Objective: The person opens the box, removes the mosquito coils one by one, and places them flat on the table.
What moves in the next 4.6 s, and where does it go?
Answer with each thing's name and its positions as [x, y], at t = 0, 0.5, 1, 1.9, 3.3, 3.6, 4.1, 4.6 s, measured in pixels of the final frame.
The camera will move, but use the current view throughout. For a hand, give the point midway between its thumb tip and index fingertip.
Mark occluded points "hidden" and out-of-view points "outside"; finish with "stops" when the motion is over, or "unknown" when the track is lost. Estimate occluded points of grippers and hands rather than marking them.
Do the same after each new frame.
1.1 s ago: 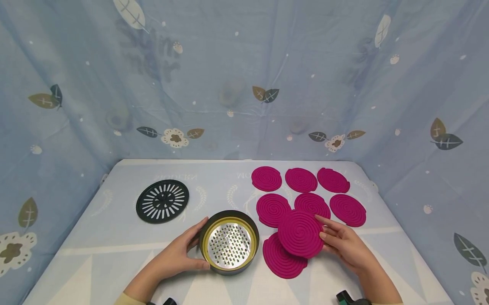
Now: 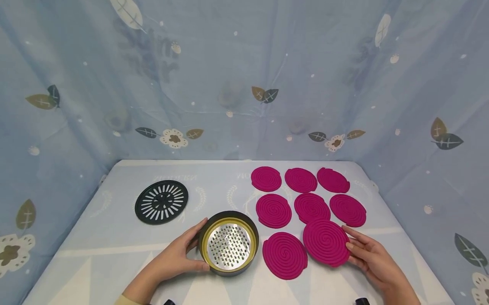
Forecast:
magenta spiral mosquito coil: [326, 242] [334, 248] stops
right hand: [344, 237] [352, 242] [352, 243] [361, 242] [360, 240] [361, 240] [360, 239] [360, 214]

